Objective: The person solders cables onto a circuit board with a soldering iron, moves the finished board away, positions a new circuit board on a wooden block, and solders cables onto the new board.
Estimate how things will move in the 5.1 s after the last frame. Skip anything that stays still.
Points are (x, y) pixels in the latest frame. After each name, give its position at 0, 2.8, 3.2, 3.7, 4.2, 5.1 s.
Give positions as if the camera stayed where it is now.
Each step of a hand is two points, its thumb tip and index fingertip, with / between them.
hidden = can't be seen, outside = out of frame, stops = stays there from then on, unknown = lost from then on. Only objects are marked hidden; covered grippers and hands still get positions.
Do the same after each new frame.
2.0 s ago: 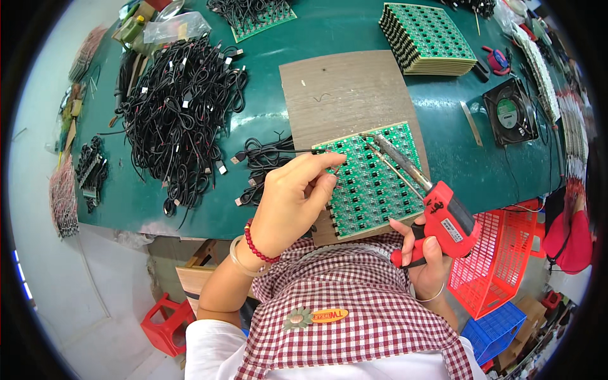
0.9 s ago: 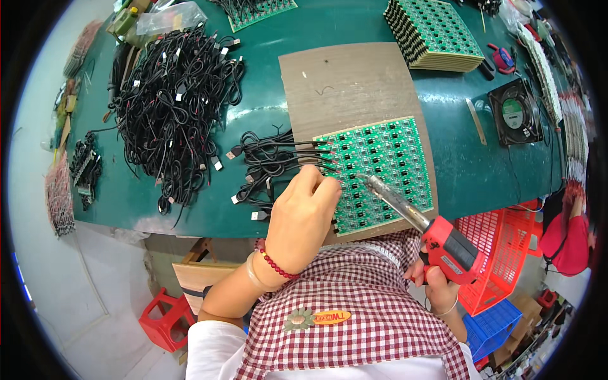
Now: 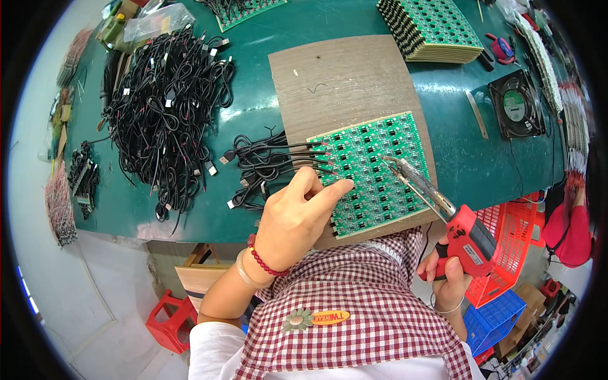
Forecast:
red soldering gun: (458, 223) (432, 241) (428, 242) (425, 245) (427, 245) (462, 228)
right hand: (455, 257)/(442, 237) (421, 277)/(416, 263) (422, 278)/(414, 264) (415, 280)/(409, 276) (419, 279)/(407, 279) (451, 263)/(444, 239)

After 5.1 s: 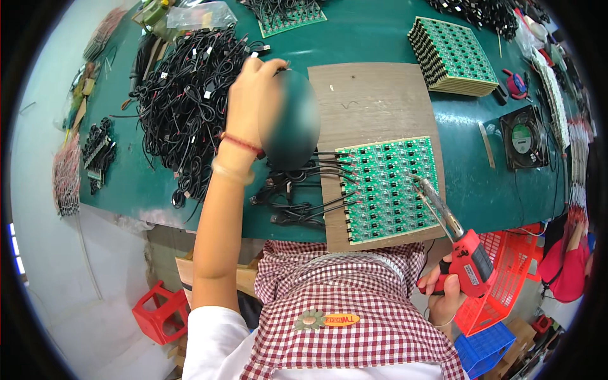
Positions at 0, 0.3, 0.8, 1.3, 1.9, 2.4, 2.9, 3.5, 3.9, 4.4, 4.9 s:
red soldering gun: (465, 247) (476, 238) (475, 240) (472, 233) (471, 239) (432, 259) (423, 262) (433, 266) (433, 268) (424, 269) (430, 269)
black USB cable: hidden (254, 130) (266, 120) (265, 171) (287, 179) (289, 208) (289, 211) stops
left hand: (274, 81)/(278, 67) (233, 137)/(255, 110) (252, 108)/(248, 105) (289, 153)/(289, 158) (353, 202)/(352, 190) (352, 212)/(352, 210) (353, 210)/(353, 201) (352, 210)/(352, 207) stops
right hand: (452, 278)/(447, 257) (464, 270)/(457, 248) (464, 270)/(456, 248) (458, 267)/(452, 244) (460, 271)/(450, 251) (425, 291)/(419, 279) (410, 295)/(410, 289) (420, 296)/(415, 288) (422, 298)/(414, 287) (410, 301)/(407, 294) (419, 299)/(412, 293)

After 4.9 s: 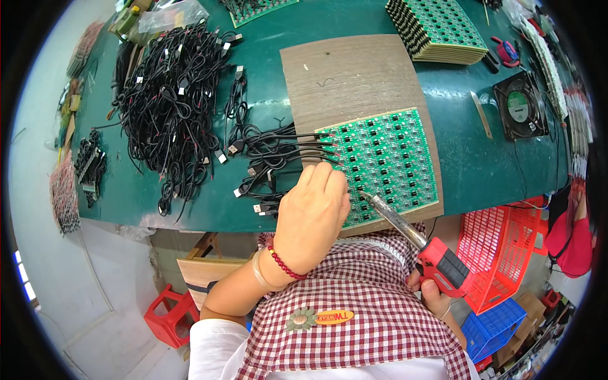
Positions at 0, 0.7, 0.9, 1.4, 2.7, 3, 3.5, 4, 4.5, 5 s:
red soldering gun: (431, 251) (458, 236) (460, 234) (465, 231) (459, 231) (456, 236) (446, 245) (430, 248) (435, 249) (438, 250)
black USB cable: (273, 201) (275, 215) stops
black USB cable: (237, 99) (237, 99) (235, 104) (222, 96) (311, 198) (274, 224) (271, 228) (273, 227) hidden hidden
left hand: (341, 196)/(339, 191) (229, 93)/(223, 82) (218, 87)/(213, 79) (194, 97)/(197, 86) (339, 193)/(349, 184) (343, 211)/(345, 204) (338, 205)/(337, 203) stops
right hand: (421, 284)/(414, 277) (449, 270)/(440, 244) (451, 269)/(441, 241) (455, 266)/(446, 238) (450, 266)/(440, 242) (447, 273)/(439, 246) (439, 281)/(428, 263) (422, 281)/(416, 277) (426, 283)/(418, 272) (429, 285)/(420, 270)

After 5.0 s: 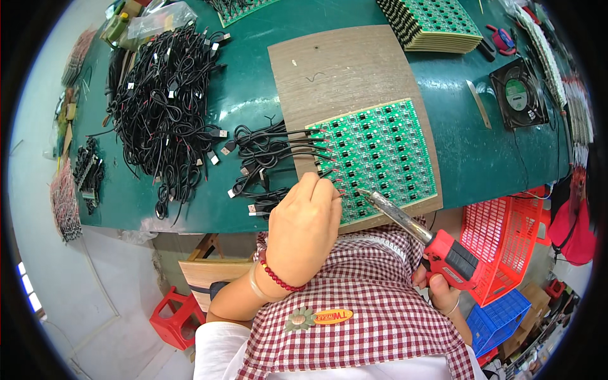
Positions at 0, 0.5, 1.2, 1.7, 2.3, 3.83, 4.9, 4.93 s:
red soldering gun: (438, 244) (430, 245) (437, 246) (437, 246) (430, 251) (464, 227) stops
black USB cable: hidden hidden (270, 230) (269, 231) (269, 232) (287, 227) hidden hidden
black USB cable: hidden hidden hidden hidden hidden (195, 130) (299, 193) (301, 195)
left hand: (333, 199)/(331, 200) (333, 194)/(328, 196) (335, 194)/(329, 198) (337, 195)/(331, 197) (338, 200)/(336, 198) (167, 114)/(174, 107) (330, 188)/(332, 166) (329, 190)/(330, 171)
right hand: (430, 280)/(421, 265) (422, 279)/(417, 269) (424, 280)/(419, 269) (424, 281)/(418, 270) (421, 285)/(416, 276) (458, 263)/(447, 235) stops

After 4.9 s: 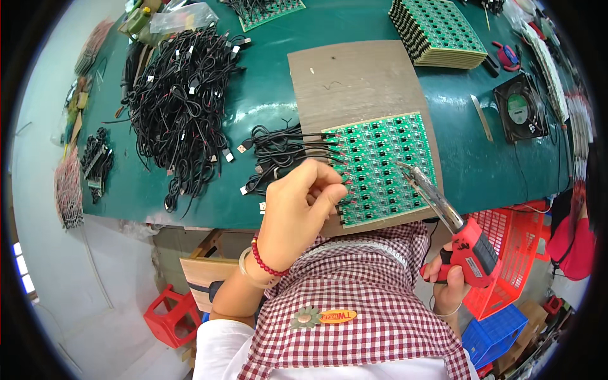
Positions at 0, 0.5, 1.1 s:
red soldering gun: (465, 234) (463, 235) (447, 250)
black USB cable: (312, 195) (285, 196) (290, 203)
left hand: (338, 192)/(340, 174) (341, 203)/(356, 194) (346, 214)/(344, 211)
right hand: (458, 268)/(446, 245) (455, 270)/(444, 244) (441, 284)/(433, 265)

